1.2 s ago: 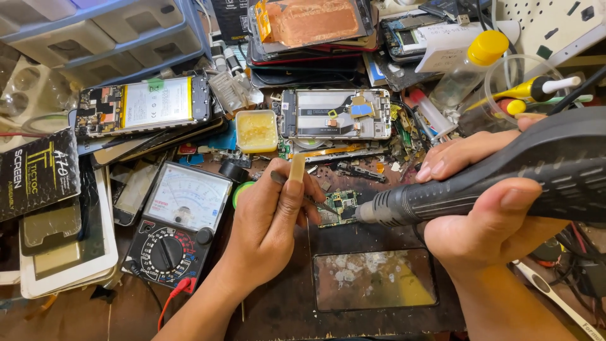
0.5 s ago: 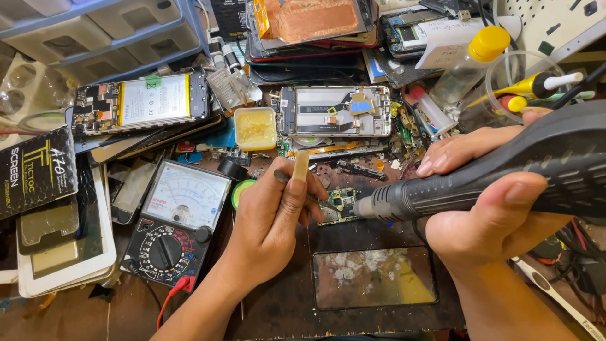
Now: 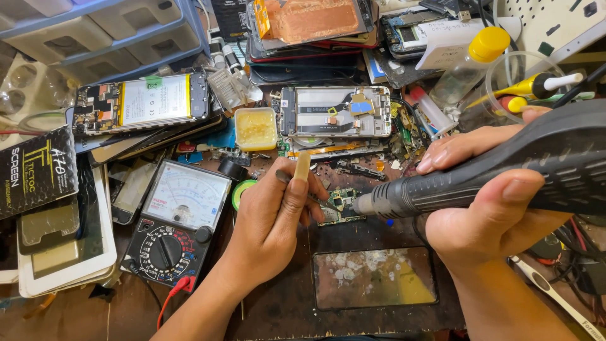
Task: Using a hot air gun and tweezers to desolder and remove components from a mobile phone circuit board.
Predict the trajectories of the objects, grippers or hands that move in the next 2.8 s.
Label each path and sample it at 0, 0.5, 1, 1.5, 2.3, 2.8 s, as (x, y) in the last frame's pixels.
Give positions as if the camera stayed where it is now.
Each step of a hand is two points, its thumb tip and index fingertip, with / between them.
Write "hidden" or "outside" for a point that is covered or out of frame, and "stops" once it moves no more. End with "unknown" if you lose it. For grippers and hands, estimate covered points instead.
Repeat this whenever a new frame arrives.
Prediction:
right hand: (523, 177)/(531, 130) (517, 193)/(525, 130) (514, 197)/(513, 132) (520, 189)/(523, 135) (523, 182)/(529, 135) (518, 183)/(530, 132)

